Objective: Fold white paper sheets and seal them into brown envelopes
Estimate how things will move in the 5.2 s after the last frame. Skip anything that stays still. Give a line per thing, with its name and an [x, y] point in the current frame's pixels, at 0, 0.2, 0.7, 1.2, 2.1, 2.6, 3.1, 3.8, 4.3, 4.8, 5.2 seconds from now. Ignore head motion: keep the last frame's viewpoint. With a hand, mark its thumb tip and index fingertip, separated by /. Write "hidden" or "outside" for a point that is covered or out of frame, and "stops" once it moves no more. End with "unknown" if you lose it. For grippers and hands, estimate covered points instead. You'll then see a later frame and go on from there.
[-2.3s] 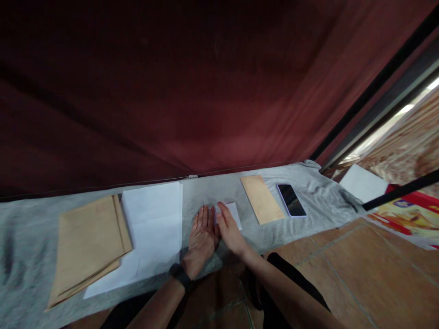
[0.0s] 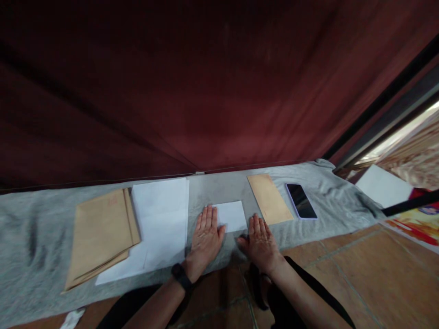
left hand: [223, 227]/[216, 209] [222, 227]/[216, 209] [214, 226]/[211, 210] [224, 231]/[224, 213] [216, 242]/[215, 221] [218, 235]/[218, 214] [221, 226]/[222, 209] [211, 225]/[210, 207] [221, 236]/[222, 217] [212, 235]/[209, 215] [225, 251]/[228, 229]
right hand: [239, 236]/[248, 217] [238, 227]/[240, 215] [230, 225]/[231, 209] [231, 224]/[233, 209] [228, 247]/[232, 223] [233, 233]/[236, 213] [222, 224]/[223, 209] [234, 220]/[239, 204] [226, 237]/[229, 217] [238, 233]/[244, 213] [223, 251]/[225, 228]

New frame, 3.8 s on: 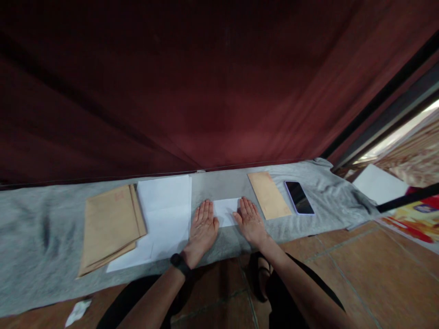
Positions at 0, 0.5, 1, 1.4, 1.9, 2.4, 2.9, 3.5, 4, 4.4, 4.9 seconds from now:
folded white paper sheet: [226, 213] [226, 213] [226, 213] [226, 213] [226, 213] [226, 213] [226, 213] [228, 210] [215, 194] [222, 205] [224, 216]
left hand: [213, 220]/[212, 203] [222, 230]/[223, 211] [214, 229]/[211, 210] [226, 243]/[229, 223] [220, 243]/[217, 224] [223, 227]/[228, 210] [217, 221]/[215, 204] [227, 222]/[217, 203] [213, 202]/[221, 201] [207, 203]/[206, 201] [207, 217]/[205, 200]
right hand: [234, 215]/[240, 200] [227, 230]/[230, 212] [238, 227]/[244, 208] [225, 243]/[226, 222] [236, 236]/[241, 218] [219, 218]/[220, 205] [230, 214]/[236, 199] [242, 206]/[242, 206] [235, 200]/[232, 202] [234, 209]/[235, 211] [243, 213]/[241, 206]

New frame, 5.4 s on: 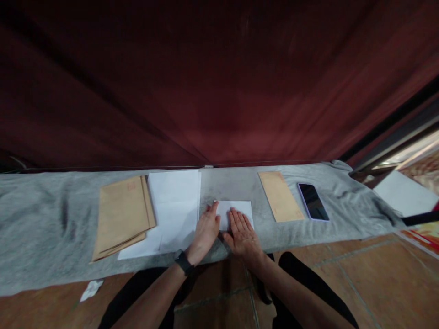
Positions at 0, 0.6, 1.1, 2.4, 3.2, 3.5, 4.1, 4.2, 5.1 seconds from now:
left hand: [215, 216]/[218, 203] [240, 235]/[231, 211] [234, 235]/[223, 211] [228, 219]/[225, 202] [238, 227]/[234, 209] [236, 226]/[234, 209] [221, 226]/[221, 210] [221, 227]/[220, 210] [235, 226]/[236, 209]
right hand: [225, 234]/[229, 214] [235, 232]/[233, 214] [243, 229]/[251, 210] [243, 218]/[250, 204] [244, 218]/[249, 204] [246, 219]/[250, 205] [229, 243]/[231, 223] [232, 243]/[235, 222] [236, 221]/[237, 207]

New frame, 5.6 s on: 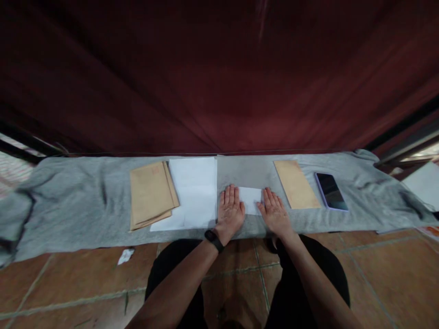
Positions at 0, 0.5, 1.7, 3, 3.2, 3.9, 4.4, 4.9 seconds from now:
left hand: [241, 204]/[237, 189] [243, 205]/[241, 190] [238, 195]/[235, 180] [239, 208]/[243, 194] [242, 208]/[243, 194] [241, 208]/[241, 191] [238, 203]/[236, 187] [246, 200]/[246, 185]
right hand: [259, 205]/[264, 191] [252, 204]/[251, 191] [264, 198]/[263, 200] [267, 196]/[263, 188] [267, 194]/[265, 186] [246, 206]/[249, 191] [262, 199]/[264, 188] [248, 199]/[247, 186]

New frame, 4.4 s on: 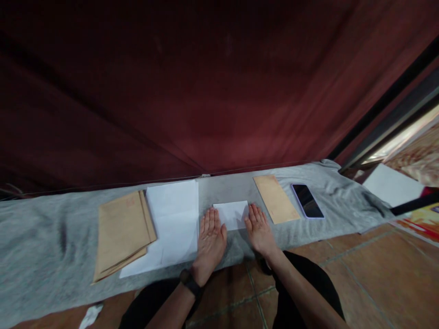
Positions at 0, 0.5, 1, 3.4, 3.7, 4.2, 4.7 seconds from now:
brown envelope: [123, 230] [123, 230] [123, 230] [188, 192] [205, 195] [208, 198] [213, 215]
left hand: [221, 227]/[218, 210] [230, 222]/[228, 206] [223, 222]/[218, 207] [191, 205]/[187, 204] [206, 206]/[201, 206] [212, 209]/[207, 205] [228, 233]/[225, 207]
right hand: [245, 219]/[247, 206] [231, 221]/[229, 208] [240, 222]/[244, 206] [232, 216]/[230, 206] [230, 207]/[226, 203] [232, 205]/[229, 204] [237, 209]/[233, 206]

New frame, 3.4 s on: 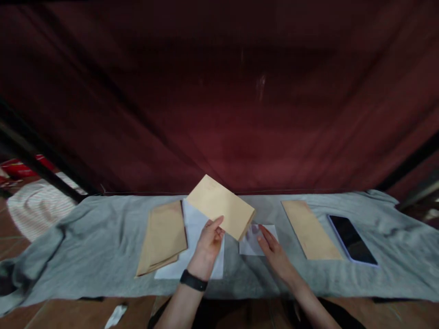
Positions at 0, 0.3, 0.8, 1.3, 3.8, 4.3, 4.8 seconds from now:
brown envelope: [220, 207] [234, 212] [237, 215] [240, 233] [251, 261] [246, 259] [234, 243]
left hand: [222, 219]/[218, 218] [234, 223]/[229, 222] [240, 227]/[235, 222] [255, 256]/[254, 226] [239, 266]/[252, 236] [247, 272]/[265, 246] [237, 253]/[248, 225]
right hand: [259, 238]/[257, 227] [259, 227]/[253, 223] [261, 225]/[256, 224] [266, 231]/[261, 227] [232, 253]/[225, 246] unknown

